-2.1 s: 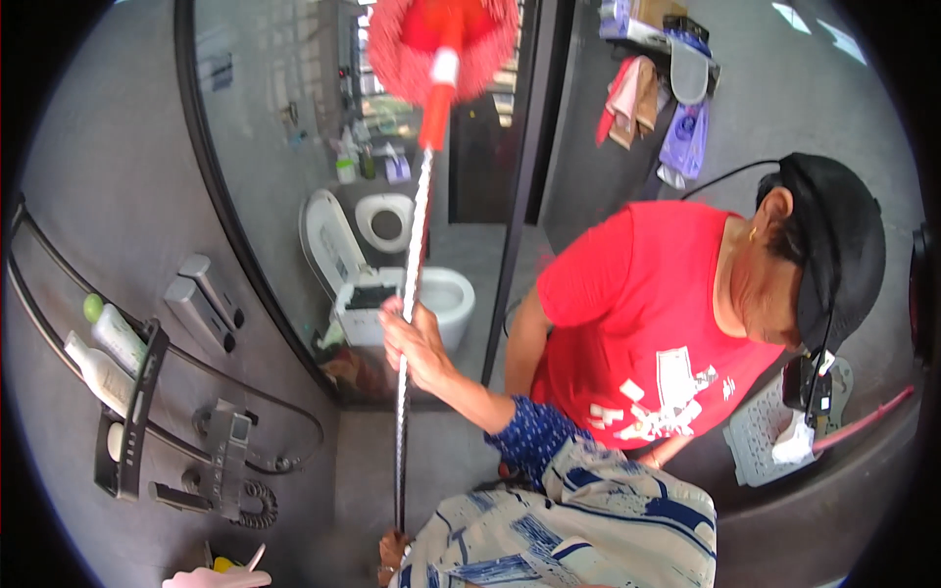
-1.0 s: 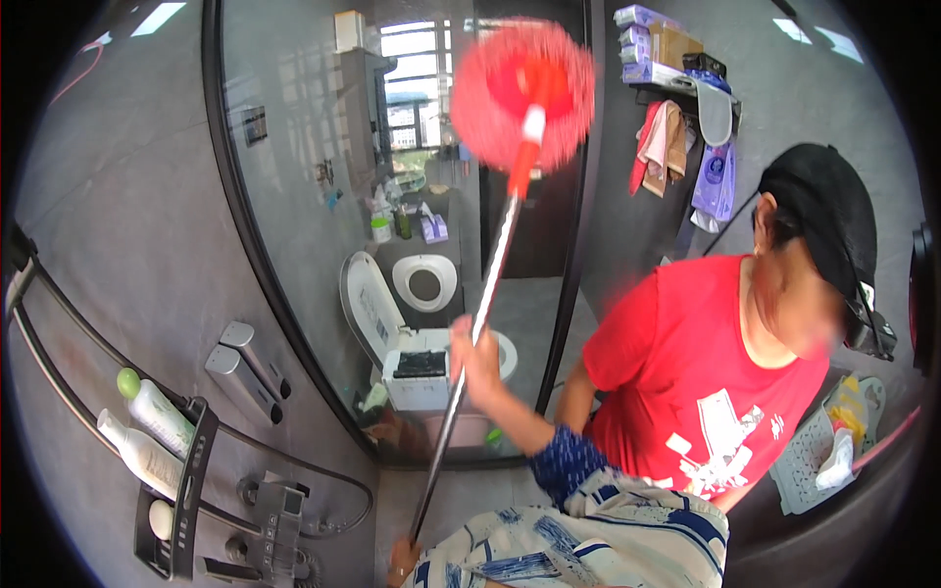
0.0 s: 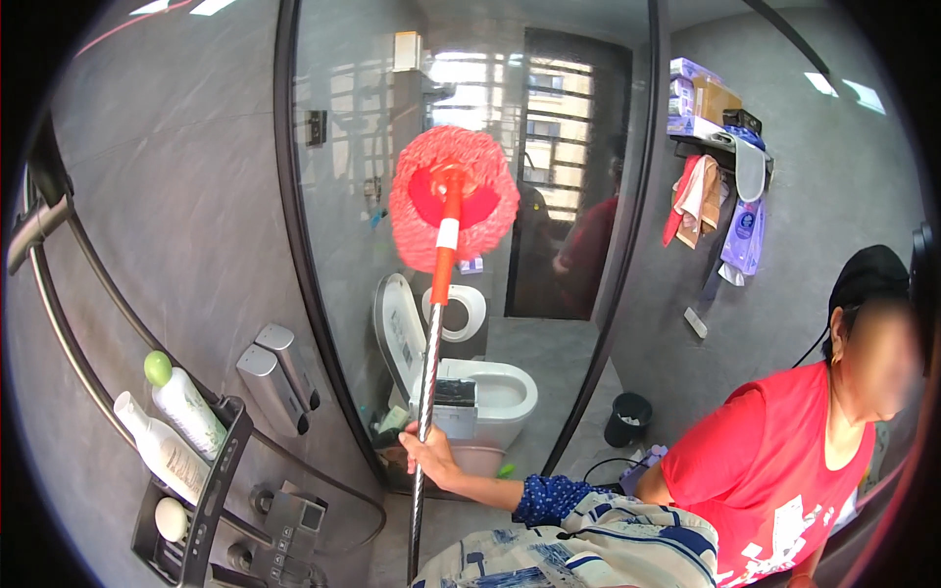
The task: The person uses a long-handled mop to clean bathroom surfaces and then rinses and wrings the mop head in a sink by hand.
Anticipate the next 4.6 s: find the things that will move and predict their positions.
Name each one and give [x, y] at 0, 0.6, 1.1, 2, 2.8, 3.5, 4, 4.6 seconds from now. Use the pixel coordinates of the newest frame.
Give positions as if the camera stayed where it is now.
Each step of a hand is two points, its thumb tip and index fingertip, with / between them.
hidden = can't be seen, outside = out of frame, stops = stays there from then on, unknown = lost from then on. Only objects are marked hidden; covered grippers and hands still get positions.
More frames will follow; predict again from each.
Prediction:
red mop with long metal handle: [434, 345] [441, 187] [400, 209] [340, 244] [318, 286] [264, 289] [259, 326] [300, 363]
left hand: [422, 586]/[410, 587] [432, 502]/[421, 504] [437, 520]/[427, 527] [393, 468]/[387, 477] [411, 520]/[403, 526] [379, 463]/[379, 480] [403, 482]/[402, 495] [426, 495]/[423, 500]
right hand: [401, 427]/[407, 424] [410, 222]/[410, 228] [376, 264]/[388, 258] [318, 175]/[328, 171] [310, 329]/[304, 322] [236, 215]/[226, 212] [210, 268]/[202, 269] [211, 271]/[198, 277]

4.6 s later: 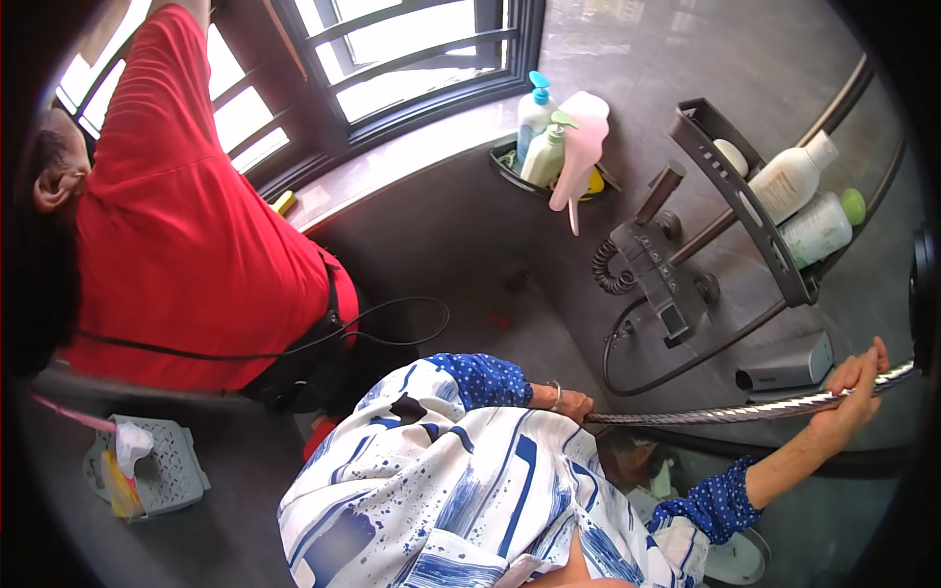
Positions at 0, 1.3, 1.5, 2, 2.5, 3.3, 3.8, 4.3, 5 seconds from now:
red mop with long metal handle: [772, 410] [785, 391] [780, 413] [832, 426] [842, 405] [802, 428] [737, 587] [803, 460] [722, 473]
left hand: [581, 428]/[580, 422] [592, 431]/[585, 419] [593, 445]/[587, 435] [719, 417]/[723, 421] [893, 364]/[891, 355] [874, 409]/[863, 412] outside [871, 440]/[862, 441] [855, 444]/[842, 443]
right hand: [874, 348]/[873, 333] [879, 327]/[875, 318] [879, 341]/[878, 333] [863, 383]/[865, 381] [779, 427]/[780, 427] [655, 462]/[643, 467] [604, 500]/[594, 499] [650, 506]/[646, 511] [554, 471]/[543, 473]

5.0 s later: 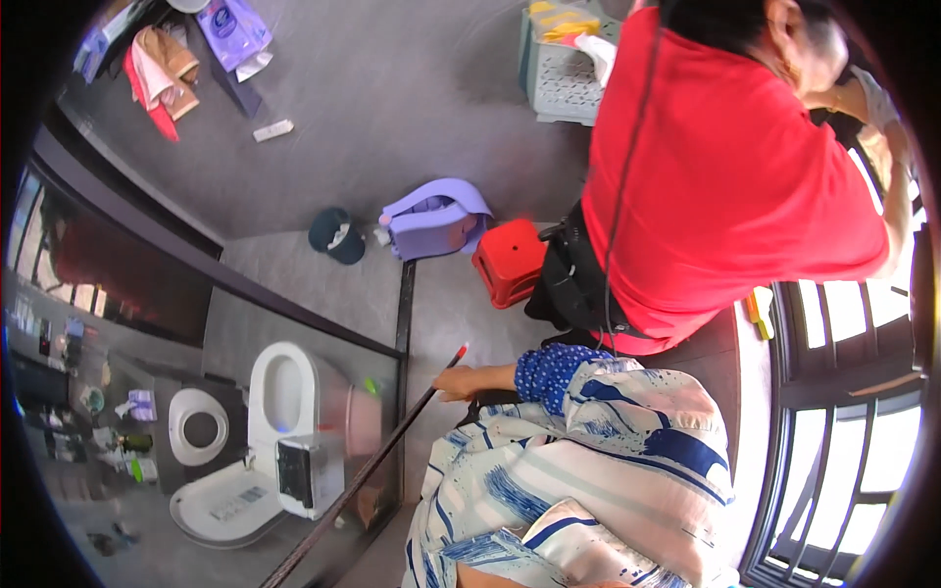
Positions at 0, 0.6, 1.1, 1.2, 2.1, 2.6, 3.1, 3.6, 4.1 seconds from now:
red mop with long metal handle: [331, 514] [335, 442] [344, 409] [346, 418] [379, 445] [379, 466] [332, 513] [318, 522] [256, 424]
left hand: outside [211, 471]/[210, 473] [246, 400]/[240, 411] [253, 406]/[245, 416] [257, 440]/[241, 452] [269, 462]/[245, 469] [254, 518]/[264, 526] [248, 553]/[255, 554] [189, 416]/[185, 425]
right hand: [442, 403]/[445, 394] [500, 386]/[496, 380] [511, 385]/[508, 378] [516, 386]/[512, 378] [514, 396]/[507, 386] [517, 406]/[510, 395] [471, 428]/[451, 413] [404, 463]/[382, 452] [349, 394]/[348, 393]

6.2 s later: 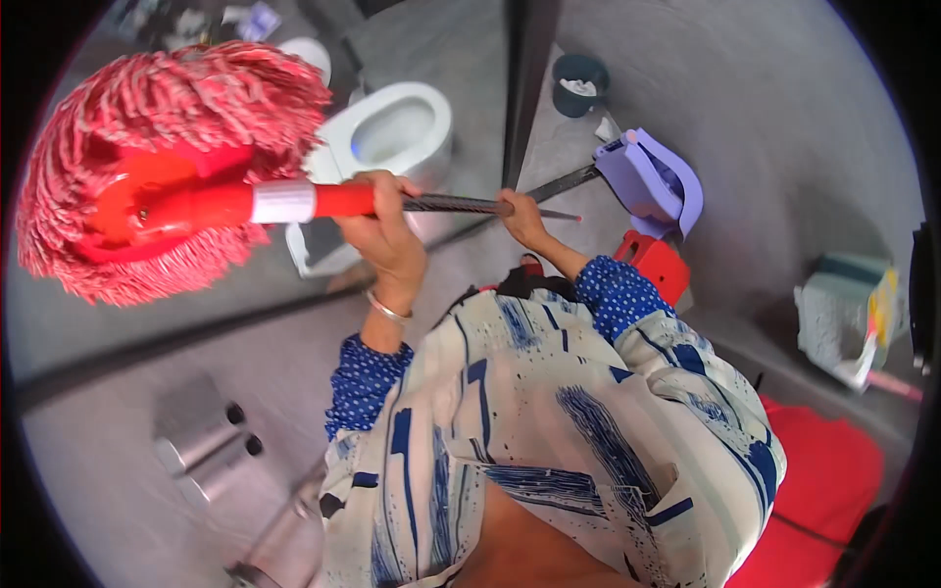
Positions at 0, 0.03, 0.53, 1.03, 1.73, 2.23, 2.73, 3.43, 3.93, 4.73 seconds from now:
red mop with long metal handle: [419, 203] [424, 197] [560, 182] [712, 136] [670, 79] [619, 50] [624, 49] [610, 12] [609, 4] outside
left hand: [379, 178]/[381, 185] [396, 171]/[392, 175] [610, 160]/[596, 136] [678, 141]/[686, 107] [497, 76]/[495, 67] [495, 162]/[491, 154] [465, 269]/[467, 268] [507, 267]/[508, 263] [509, 259]/[514, 255] [538, 113]/[539, 115]
right hand: [504, 206]/[501, 198] [508, 205]/[505, 198] [555, 212]/[559, 212] [649, 180]/[650, 179] [658, 140]/[662, 138] [614, 95]/[616, 93] [611, 49]/[610, 44] [583, 26]/[579, 21] [576, 9]/[568, 1] outside

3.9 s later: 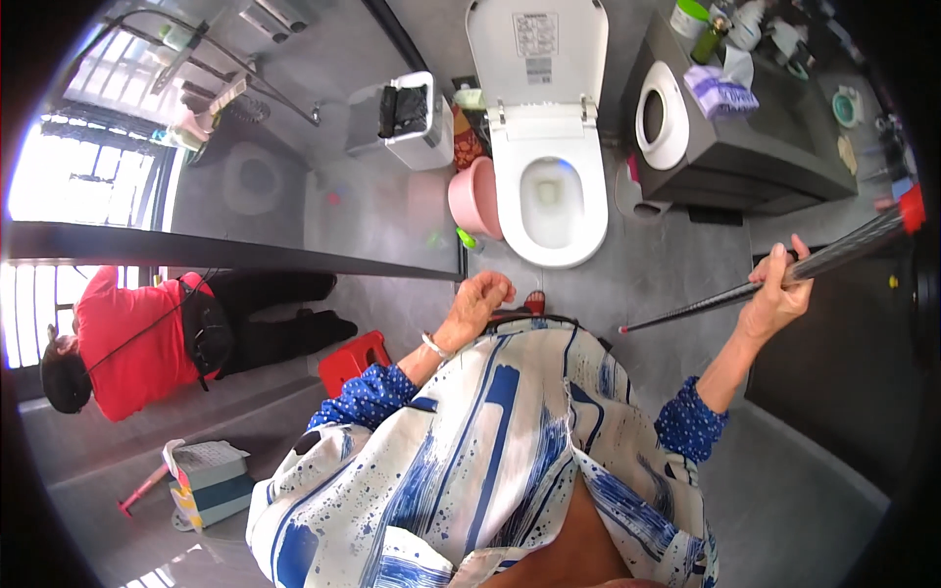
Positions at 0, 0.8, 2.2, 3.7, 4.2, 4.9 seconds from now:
red mop with long metal handle: [801, 270] [897, 255] [798, 190] [757, 159] [762, 190] [752, 187]
left hand: [507, 282]/[512, 288] [666, 258]/[664, 264] [751, 290]/[749, 279] [766, 211]/[758, 196] [788, 250]/[778, 235] [778, 254]/[767, 240]
right hand: [783, 240]/[785, 234] [873, 224]/[872, 219] [800, 160]/[792, 169] [752, 144]/[747, 153] [718, 110]/[713, 114] [728, 113]/[723, 113]

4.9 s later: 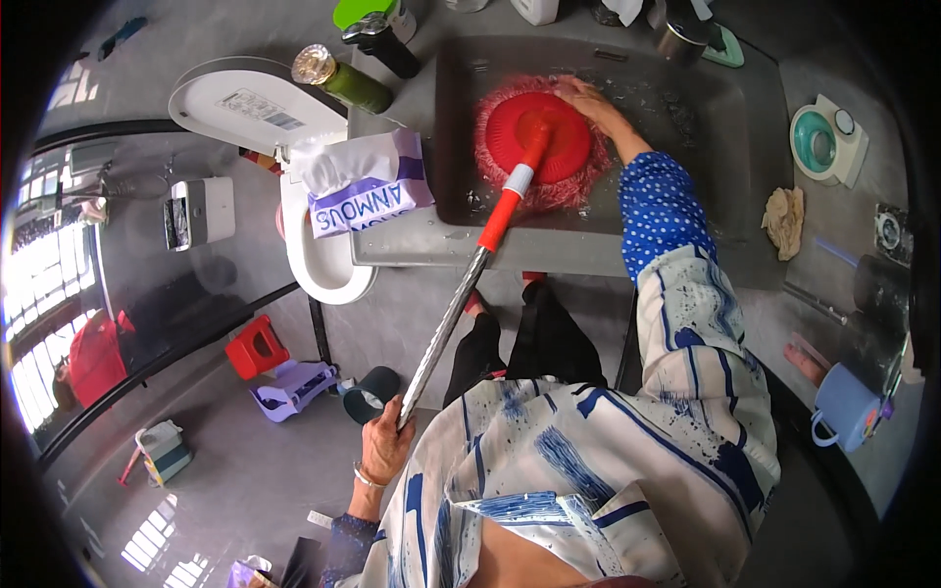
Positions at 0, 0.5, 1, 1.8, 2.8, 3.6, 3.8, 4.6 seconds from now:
red mop with long metal handle: [462, 294] [459, 304] [476, 324] [487, 322] [474, 306] [465, 318] [456, 286] [503, 311]
left hand: [411, 422]/[404, 401] [404, 421]/[398, 403] [414, 427]/[411, 402] [429, 421]/[424, 393] [433, 414]/[425, 394] [446, 372]/[435, 354] [441, 339]/[429, 315] [469, 368]/[469, 347]
right hand: [560, 91]/[565, 84] [537, 89]/[539, 86] [548, 91]/[549, 77] [541, 112]/[542, 106] [592, 94]/[589, 99] [629, 110]/[614, 116] [614, 103]/[597, 106] [684, 135]/[699, 125]

